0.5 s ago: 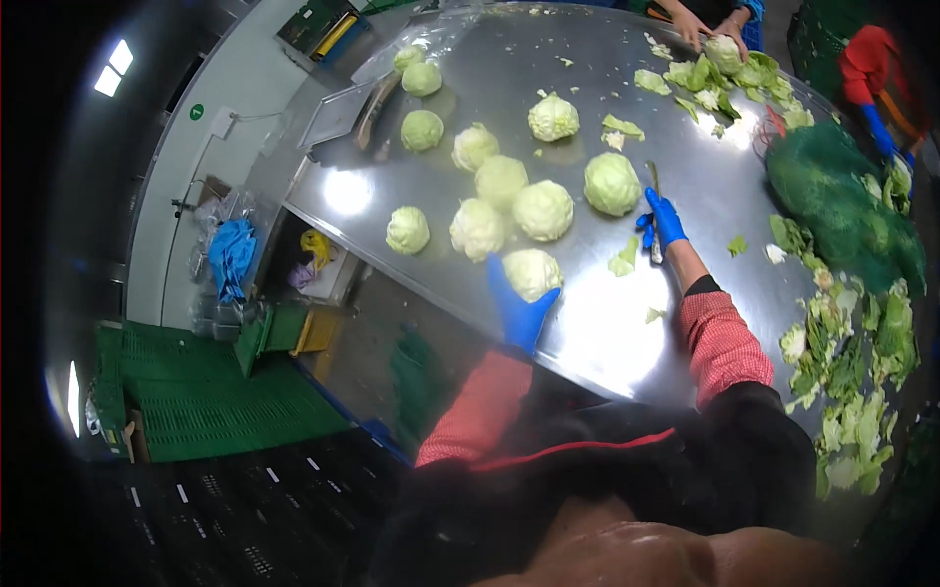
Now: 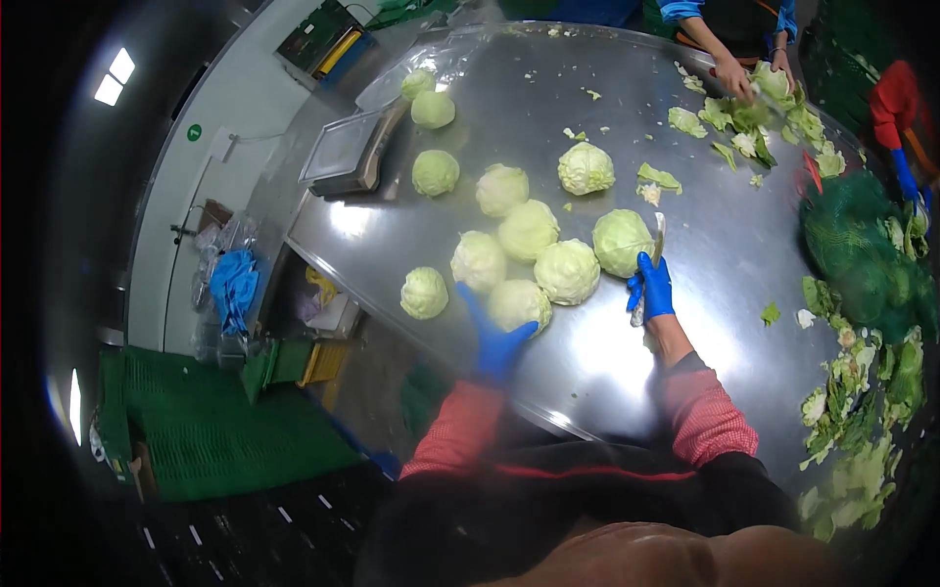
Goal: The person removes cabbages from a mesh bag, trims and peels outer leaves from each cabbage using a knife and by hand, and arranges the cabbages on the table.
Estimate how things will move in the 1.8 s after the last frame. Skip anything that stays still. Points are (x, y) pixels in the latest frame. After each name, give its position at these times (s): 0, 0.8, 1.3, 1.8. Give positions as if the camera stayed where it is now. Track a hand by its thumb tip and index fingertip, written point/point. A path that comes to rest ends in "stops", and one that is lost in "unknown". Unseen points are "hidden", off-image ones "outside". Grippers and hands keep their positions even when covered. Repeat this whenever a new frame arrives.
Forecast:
knife: (652, 264) (601, 183) (576, 155) hidden
pale peeled cabbage: (519, 307) (485, 207) (462, 165) (422, 171)
light green cabbage: (623, 242) (568, 154) (542, 124) (527, 121)
pale peeled cabbage: (567, 271) (541, 198) (519, 164) (500, 156)
pale peeled cabbage: (479, 260) (462, 159) (450, 124) (439, 124)
pale peeled cabbage: (529, 230) (501, 164) (495, 130) (479, 128)
small pale cabbage: (423, 292) (423, 292) (423, 292) (500, 218)
small green cabbage: (435, 172) (435, 172) (414, 145) (402, 144)
left hand: (527, 325)/(461, 287) (479, 185)/(438, 151) (454, 146)/(426, 130) (491, 241)/(484, 199)
right hand: (639, 255)/(637, 257) (587, 165)/(592, 172) (562, 139)/(578, 142) (545, 309)/(560, 302)

